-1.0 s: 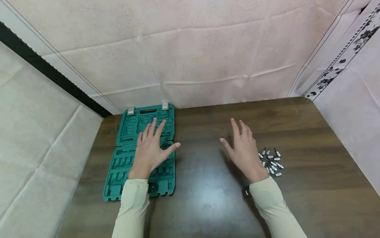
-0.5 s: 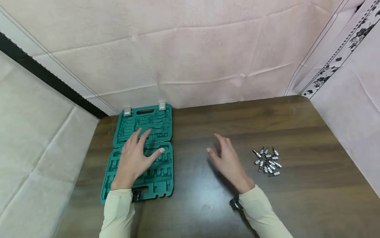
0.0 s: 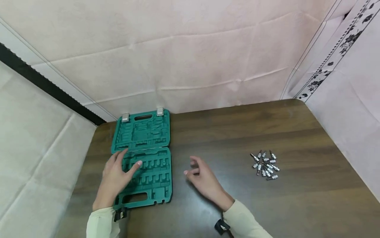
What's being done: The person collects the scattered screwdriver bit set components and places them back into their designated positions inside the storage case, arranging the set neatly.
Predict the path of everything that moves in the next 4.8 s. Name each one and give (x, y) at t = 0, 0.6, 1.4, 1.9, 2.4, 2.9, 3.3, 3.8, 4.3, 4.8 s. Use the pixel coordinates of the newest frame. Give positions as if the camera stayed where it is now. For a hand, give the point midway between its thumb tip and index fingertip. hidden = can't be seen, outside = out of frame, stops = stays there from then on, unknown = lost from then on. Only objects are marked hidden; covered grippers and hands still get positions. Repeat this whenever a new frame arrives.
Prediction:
green plastic tool case: (141, 152) (141, 152) (141, 152) (144, 152) (153, 152) (161, 152) (172, 150) (182, 148) (190, 147) (199, 145)
left hand: (132, 155) (117, 165) (116, 168) (117, 168) (127, 169) (136, 171) (147, 170) (159, 167) (168, 167) (179, 166)
right hand: (186, 164) (173, 174) (168, 176) (171, 178) (181, 178) (192, 178) (204, 177) (215, 175) (224, 173) (235, 172)

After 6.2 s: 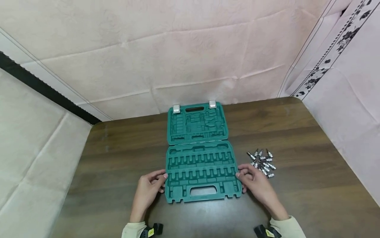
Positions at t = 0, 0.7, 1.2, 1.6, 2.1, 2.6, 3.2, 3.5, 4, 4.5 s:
chrome bit socket with long dark tip: (252, 156) (252, 156) (252, 156) (252, 156) (250, 155) (250, 152) (248, 151) (247, 151) (246, 152) (243, 157)
right hand: (236, 171) (249, 161) (254, 154) (250, 156) (248, 154) (248, 152) (246, 152) stops

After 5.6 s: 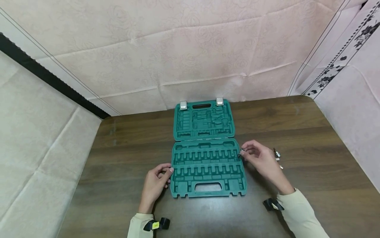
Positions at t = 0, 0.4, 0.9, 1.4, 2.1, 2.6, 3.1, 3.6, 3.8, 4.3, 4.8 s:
chrome bit socket with long dark tip: (241, 153) (233, 154) (229, 155) stops
right hand: (241, 151) (233, 150) (228, 151) (229, 150) (229, 151) (231, 150) (247, 145) (258, 151) (261, 153) (268, 154) (276, 154)

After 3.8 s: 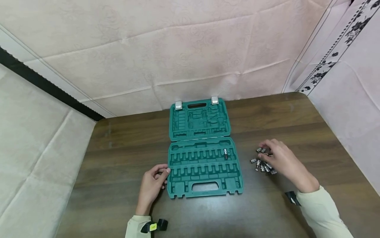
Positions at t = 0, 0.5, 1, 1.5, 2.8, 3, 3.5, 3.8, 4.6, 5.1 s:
chrome bit socket with dark tip: hidden hidden (273, 151) (273, 150) (273, 150) (274, 151) (276, 149) (272, 146) (247, 156) (239, 159)
right hand: (257, 151) (264, 152) (272, 151) (272, 150) (272, 153) (273, 154) (275, 151) (269, 149) (246, 159) (238, 162)

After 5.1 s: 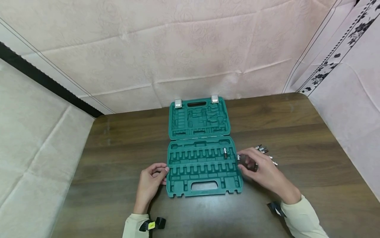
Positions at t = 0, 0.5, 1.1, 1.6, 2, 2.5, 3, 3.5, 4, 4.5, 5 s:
chrome bit socket with dark tip: (239, 159) (232, 162) (229, 166) stops
right hand: (237, 162) (231, 165) (226, 168) (225, 169) (225, 169) (226, 170) (226, 171) (226, 171) (226, 171) (225, 171) (241, 158)

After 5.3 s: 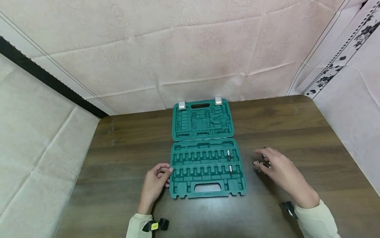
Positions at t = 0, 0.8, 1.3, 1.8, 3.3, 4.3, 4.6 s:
short chrome bit socket: (256, 162) (254, 160) (253, 158) (252, 156) (248, 160) stops
right hand: (254, 158) (254, 163) (253, 161) (249, 159) (246, 162) (249, 164) (249, 164)

